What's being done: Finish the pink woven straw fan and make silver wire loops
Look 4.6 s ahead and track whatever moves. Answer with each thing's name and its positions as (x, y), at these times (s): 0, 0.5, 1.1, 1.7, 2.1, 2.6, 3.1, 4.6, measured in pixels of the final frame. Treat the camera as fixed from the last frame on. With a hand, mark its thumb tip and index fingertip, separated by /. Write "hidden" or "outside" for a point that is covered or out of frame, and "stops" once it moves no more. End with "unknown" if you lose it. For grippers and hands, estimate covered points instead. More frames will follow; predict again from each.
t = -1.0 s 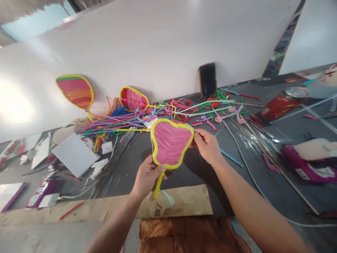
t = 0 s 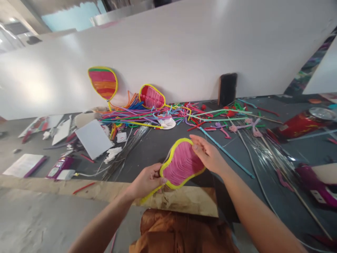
pink woven straw fan with yellow rim and handle: (182, 164) (176, 177) (178, 176) (177, 171) (167, 131) (175, 132) (170, 133) (170, 133)
left hand: (169, 180)/(168, 178) (164, 184)/(165, 181) (161, 182)/(166, 181) (167, 175)/(168, 171) (166, 145)/(165, 142) (175, 147)/(172, 145) stops
right hand: (193, 146)/(189, 137) (177, 162)/(169, 150) (175, 161)/(171, 162) (173, 161)/(164, 156) (179, 153)/(175, 146) (180, 149)/(178, 149) (180, 149)/(177, 147) (181, 147)/(182, 149)

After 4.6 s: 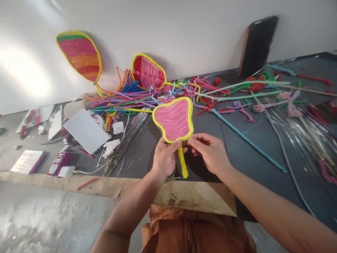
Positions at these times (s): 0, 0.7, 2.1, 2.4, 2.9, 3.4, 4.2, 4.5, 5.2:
pink woven straw fan with yellow rim and handle: (174, 121) (173, 121) (173, 124) (173, 119) (175, 117) (179, 118) (188, 122) stops
right hand: (190, 140)/(190, 140) (192, 142)/(187, 138) (192, 143)/(186, 143) (194, 136)/(192, 136) (187, 143)/(186, 143) (197, 136)/(197, 141) (206, 129)/(206, 130) (208, 129)/(205, 130) (208, 128)/(206, 119)

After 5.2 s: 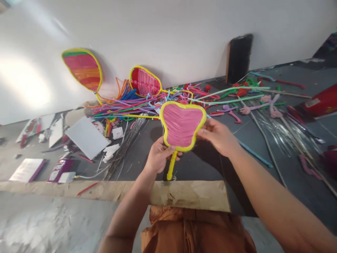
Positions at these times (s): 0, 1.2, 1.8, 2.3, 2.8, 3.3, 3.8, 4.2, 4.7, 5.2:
pink woven straw fan with yellow rim and handle: (182, 126) (186, 132) (174, 123) (173, 123) (179, 125) (185, 130) (185, 131) (188, 137) (184, 135) (180, 130)
left hand: (177, 147)/(173, 143) (180, 153)/(178, 148) (176, 144)/(171, 138) (175, 143)/(170, 139) (176, 145)/(172, 141) (179, 150)/(175, 145) (178, 151)/(175, 147) (177, 154)/(174, 150) (173, 152)/(170, 146) (170, 149)/(167, 142)
right hand: (199, 131)/(197, 122) (178, 140)/(168, 139) (186, 133)/(186, 122) (194, 127)/(188, 131) (195, 131)/(190, 132) (213, 115)/(211, 118) (213, 120)/(209, 124) (209, 123)/(205, 126) (209, 122)/(204, 124) (206, 126)/(204, 128)

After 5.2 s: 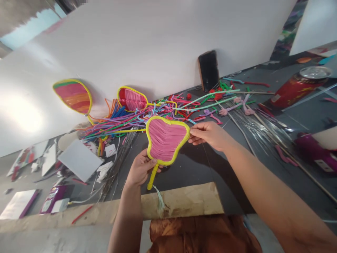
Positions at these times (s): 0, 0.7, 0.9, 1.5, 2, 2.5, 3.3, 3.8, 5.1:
pink woven straw fan with yellow rim and handle: (166, 141) (166, 137) (166, 137) (160, 135) (160, 136) (160, 135) (161, 135) (162, 137) (159, 136)
left hand: (159, 160)/(157, 154) (164, 156)/(161, 152) (166, 155)/(162, 151) (162, 154)/(159, 150) (161, 155)/(160, 152) (162, 154)/(162, 152) (158, 155)/(164, 153) (161, 158)/(163, 155) (164, 155)/(160, 153)
right hand: (188, 133)/(188, 135) (182, 135)/(184, 137) (177, 141)/(180, 143) (172, 149)/(172, 152) (167, 156)/(169, 157) (168, 154)/(171, 154) (173, 152)/(174, 152) (169, 157)/(170, 156) (170, 148)/(171, 154)

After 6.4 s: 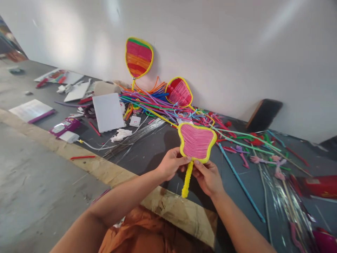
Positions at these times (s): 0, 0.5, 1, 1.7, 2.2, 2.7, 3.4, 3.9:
pink woven straw fan with yellow rim and handle: (196, 143) (193, 144) (189, 145) (186, 150) (186, 149) (187, 146) (194, 148) (217, 136)
left hand: (195, 158)/(190, 157) (181, 143)/(180, 149) (173, 138)/(178, 142) (164, 128)/(164, 136) (181, 122)/(180, 126) (195, 125)/(192, 126) (209, 144)/(206, 148) (206, 153)/(198, 146)
right hand: (194, 161)/(195, 162) (195, 167)/(197, 166) (191, 170)/(193, 171) (187, 174)/(188, 175) (187, 175)/(186, 175) (189, 172)/(185, 173) (192, 167)/(191, 170) (214, 156)/(207, 156)

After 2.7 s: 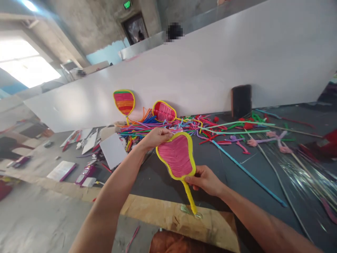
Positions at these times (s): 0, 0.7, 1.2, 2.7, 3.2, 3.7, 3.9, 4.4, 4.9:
pink woven straw fan with yellow rim and handle: (176, 156) (183, 156) (198, 138) (184, 141) (184, 139) (188, 139) stops
left hand: (176, 136)/(176, 138) (195, 147)/(195, 151) (192, 157)/(189, 152) (188, 160)/(187, 158) (191, 159)/(189, 156) (192, 158)/(181, 144) (192, 157)/(180, 143) (191, 159)/(189, 155) (191, 161)/(187, 154)
right hand: (185, 179)/(186, 181) (187, 173)/(189, 176) (201, 157)/(199, 158) (196, 158)/(197, 162) (196, 157)/(198, 162) (195, 156)/(200, 163) (196, 155)/(198, 162) (193, 158)/(193, 161) (200, 151)/(199, 153)

